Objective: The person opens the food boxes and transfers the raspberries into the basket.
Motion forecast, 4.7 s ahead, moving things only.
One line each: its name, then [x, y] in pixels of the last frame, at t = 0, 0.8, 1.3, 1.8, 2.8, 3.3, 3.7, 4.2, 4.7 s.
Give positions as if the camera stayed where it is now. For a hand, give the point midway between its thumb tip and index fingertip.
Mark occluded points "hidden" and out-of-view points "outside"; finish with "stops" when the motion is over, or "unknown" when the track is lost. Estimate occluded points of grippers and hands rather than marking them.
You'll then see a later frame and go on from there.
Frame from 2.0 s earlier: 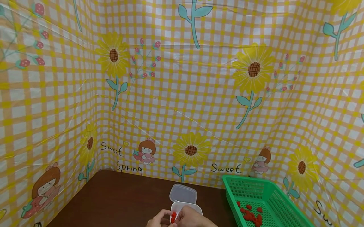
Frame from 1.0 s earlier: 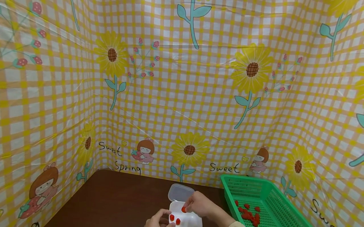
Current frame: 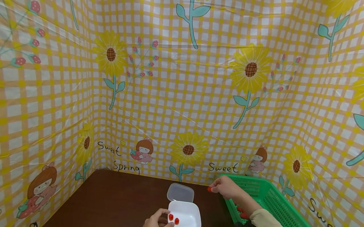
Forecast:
red raspberry: [210, 189] [232, 186] [243, 195] [251, 204] hidden hidden hidden hidden hidden
right hand: [219, 187] [243, 186] [255, 194] [262, 202] [260, 203] [244, 191] [232, 187] [217, 192] [203, 201]

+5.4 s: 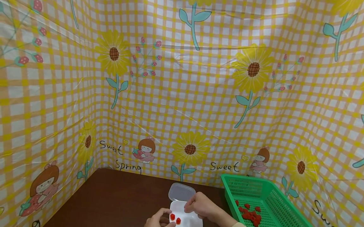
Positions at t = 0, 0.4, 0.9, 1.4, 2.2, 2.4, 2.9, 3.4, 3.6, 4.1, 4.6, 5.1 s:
right hand: [195, 208] [191, 213] [189, 218] [189, 219] [189, 220] [189, 221] [189, 219] [188, 213] [190, 210] [202, 204] [218, 199] [240, 196]

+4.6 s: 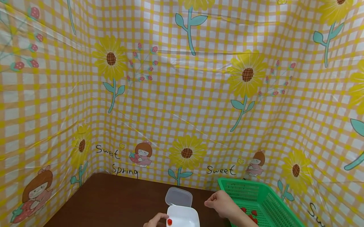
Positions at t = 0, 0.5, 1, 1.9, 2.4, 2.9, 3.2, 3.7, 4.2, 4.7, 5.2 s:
right hand: [215, 203] [237, 199] [250, 200] [254, 210] [254, 215] [254, 208] [251, 202] [236, 195] [222, 197] [210, 202] [198, 207]

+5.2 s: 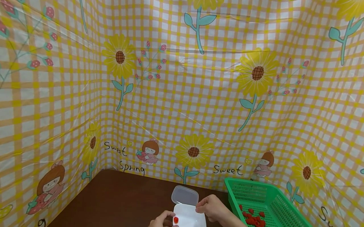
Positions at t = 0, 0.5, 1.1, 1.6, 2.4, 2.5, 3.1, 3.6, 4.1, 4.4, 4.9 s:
red raspberry: [176, 219] [176, 219] [176, 219] [176, 219] [175, 220] [175, 220] [177, 218] [183, 211] [196, 203] [203, 198] [221, 194]
right hand: [205, 207] [197, 212] [190, 219] [189, 222] [187, 221] [187, 221] [189, 219] [194, 212] [206, 204] [214, 198] [232, 193]

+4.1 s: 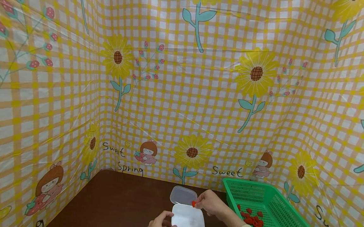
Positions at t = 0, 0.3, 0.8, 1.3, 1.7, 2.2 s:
red raspberry: [194, 204] [202, 199] [219, 195] [236, 197] [246, 204] hidden
right hand: [204, 204] [212, 199] [230, 194] [246, 198] [260, 205] unknown

